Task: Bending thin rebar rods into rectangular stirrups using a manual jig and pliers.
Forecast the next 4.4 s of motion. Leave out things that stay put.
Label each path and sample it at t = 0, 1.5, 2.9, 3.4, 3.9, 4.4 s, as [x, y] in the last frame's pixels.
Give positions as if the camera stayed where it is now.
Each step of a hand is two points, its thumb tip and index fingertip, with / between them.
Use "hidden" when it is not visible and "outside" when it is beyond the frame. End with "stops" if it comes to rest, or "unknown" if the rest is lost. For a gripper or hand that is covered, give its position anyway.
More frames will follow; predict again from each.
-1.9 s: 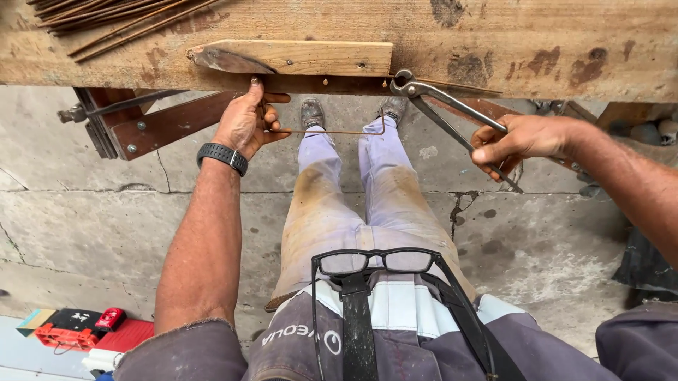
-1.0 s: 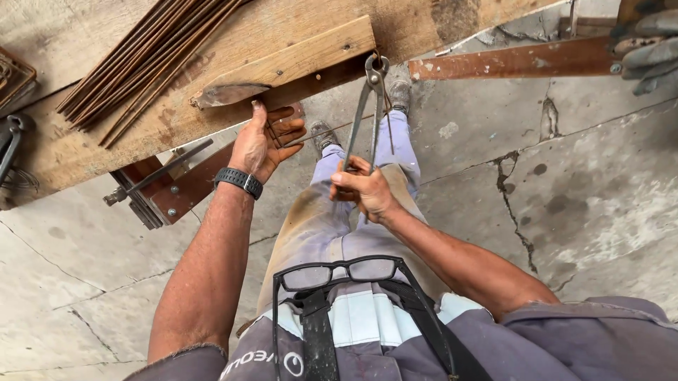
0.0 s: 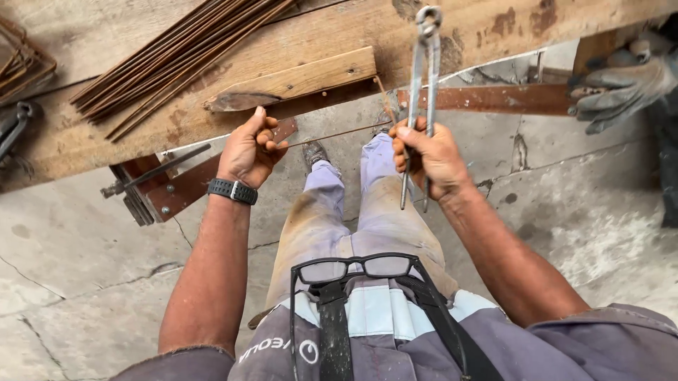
steel pincer pliers: [423, 95] [390, 39] [448, 98] [376, 139] [353, 140] [444, 165]
thin rusty rebar stirrup: [328, 111] [359, 135] [358, 130] [361, 130] [360, 134] [364, 144]
left hand: [262, 108]/[277, 121] [324, 104]/[335, 122] [323, 104]/[337, 119] [325, 102]/[344, 115] [331, 109]/[348, 128] [357, 186]/[351, 174]
right hand: [398, 130]/[397, 130] [395, 72]/[408, 55] [462, 119]/[474, 128] [346, 183]/[351, 177] [318, 170]/[321, 163] [441, 182]/[443, 182]

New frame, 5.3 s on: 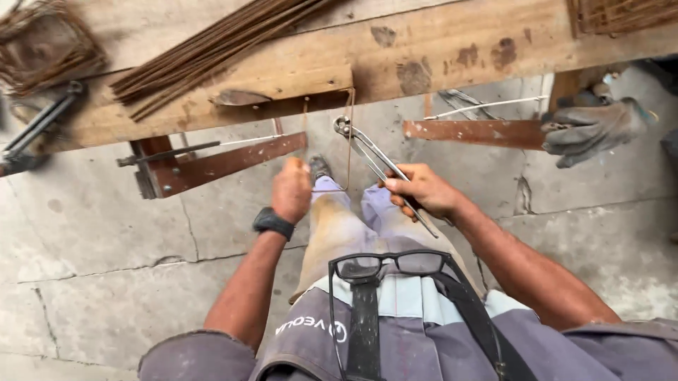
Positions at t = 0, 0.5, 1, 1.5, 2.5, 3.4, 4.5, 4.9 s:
steel pincer pliers: [381, 169] [386, 163] [455, 193] [494, 243] [487, 242] [456, 210] [426, 155] [438, 167]
thin rusty rebar stirrup: [326, 143] [323, 127] [416, 79] outside hidden hidden hidden hidden
thin rusty rebar rod: hidden hidden hidden hidden hidden [223, 60] [187, 54] [190, 46]
left hand: [305, 168]/[303, 169] [294, 150]/[298, 154] [394, 113]/[395, 111] outside/[559, 11] [308, 7]/[308, 3] [230, 58]/[227, 52] outside outside
right hand: [389, 187]/[390, 186] [392, 187]/[393, 187] [450, 212]/[447, 210] [482, 262]/[477, 261] [480, 261]/[480, 258] [454, 230]/[459, 226] [432, 183]/[427, 181] [445, 196]/[439, 193]

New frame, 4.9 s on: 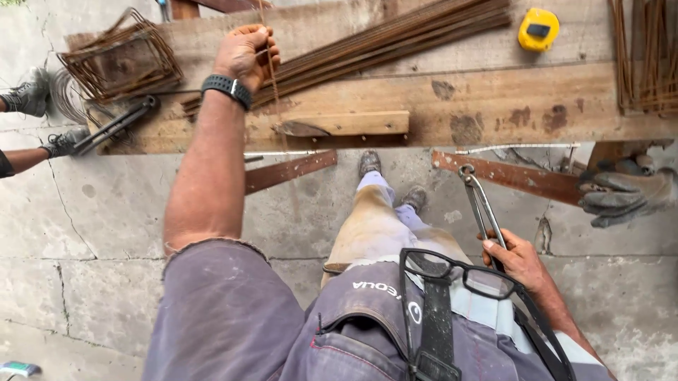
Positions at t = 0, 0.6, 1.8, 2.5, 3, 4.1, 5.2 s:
steel pincer pliers: [483, 214] [516, 210] [448, 126] [471, 252] [456, 234] [466, 158] [379, 175]
thin rusty rebar rod: [274, 85] [446, 135] [412, 136] [284, 138] [279, 139] [281, 145] [281, 138]
left hand: [266, 33]/[269, 33] [358, 197]/[363, 195] [327, 181]/[332, 178] [259, 143]/[256, 138] [261, 141]/[253, 136] stops
right hand: [488, 243]/[480, 238] [493, 230]/[490, 235] [418, 146]/[424, 148] [453, 256]/[451, 260] [452, 235]/[451, 237] [469, 171]/[480, 182] [345, 188]/[350, 190]

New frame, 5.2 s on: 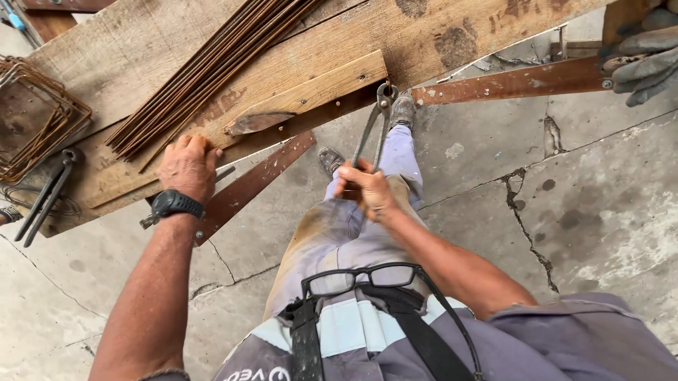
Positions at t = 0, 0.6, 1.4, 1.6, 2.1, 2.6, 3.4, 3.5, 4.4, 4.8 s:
steel pincer pliers: [372, 140] [448, 114] [482, 75] [487, 36] [481, 16] [486, 34] [470, 83] [471, 85] [398, 148] [378, 146]
thin rusty rebar rod: [242, 141] [158, 77] [414, 108] [436, 82] [431, 62] [449, 49] [448, 62] [449, 64] [393, 91] [391, 92]
left hand: [218, 153]/[207, 153] [164, 117]/[175, 114] [226, 162]/[244, 154] [266, 145]/[265, 141] [284, 135]/[285, 139] [287, 131]/[281, 144] [288, 133]/[279, 146] [287, 133]/[279, 147] [287, 130]/[279, 143] [286, 129]/[280, 140]
right hand: [338, 169]/[345, 170] [427, 150]/[415, 146] [502, 102]/[511, 99] [509, 63]/[519, 62] [493, 40]/[502, 38] [499, 53]/[507, 61] [472, 85]/[475, 101] [473, 85]/[481, 104] [382, 197]/[386, 192] [350, 188]/[354, 185]

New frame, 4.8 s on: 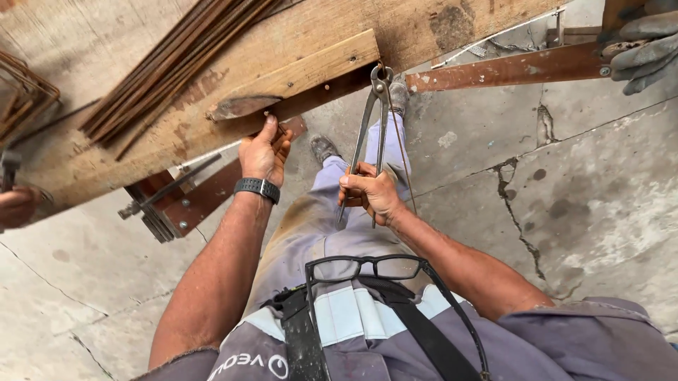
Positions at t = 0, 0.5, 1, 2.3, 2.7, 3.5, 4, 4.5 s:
steel pincer pliers: [370, 135] [367, 136] [439, 126] [425, 114] [417, 113] [409, 10] [435, 12] [470, 80]
thin rusty rebar rod: [383, 79] [383, 80] [388, 80] [388, 101] [360, 69] [362, 78] [372, 74] [372, 75]
left hand: [273, 117]/[267, 129] [275, 116]/[270, 128] [276, 116]/[272, 126] [279, 123]/[276, 124] [284, 133]/[274, 126] [365, 186]/[371, 196] [317, 120]/[353, 126] [327, 97]/[348, 107]
right hand: [340, 180]/[345, 176] [335, 176]/[339, 172] [419, 162]/[421, 161] [424, 164]/[427, 163] [415, 172]/[418, 170] [422, 49]/[440, 41] [438, 44]/[460, 42] [502, 90]/[483, 97]

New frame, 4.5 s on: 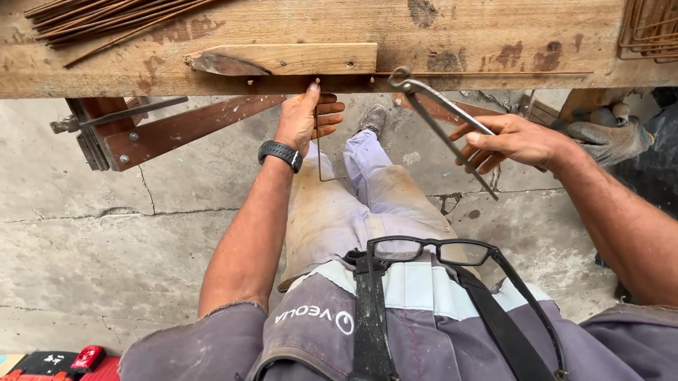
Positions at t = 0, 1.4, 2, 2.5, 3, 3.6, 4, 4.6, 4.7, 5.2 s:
steel pincer pliers: [447, 119] [385, 144] [344, 137] [336, 132] [398, 170] [441, 140] [412, 95] [416, 33] [419, 33] [423, 28]
thin rusty rebar rod: [366, 78] [358, 111] [350, 113] [347, 117] [346, 123] [356, 135] [297, 102] [307, 112] [307, 114] [315, 105]
left hand: [317, 83]/[333, 99] [316, 80]/[334, 95] [315, 79]/[334, 93] [316, 79]/[336, 97] [316, 80]/[335, 103] [326, 86]/[334, 94] [208, 57]/[236, 73] [240, 94]/[256, 127] [241, 95]/[257, 129] [252, 91]/[272, 117]
right hand: [469, 138]/[452, 138] [370, 191]/[370, 180] [305, 171]/[310, 165] [291, 158]/[297, 153] [362, 194]/[358, 183] [401, 190]/[409, 176] [416, 165]/[419, 162] [411, 89]/[420, 80] [411, 88]/[420, 80] [417, 72]/[431, 74]

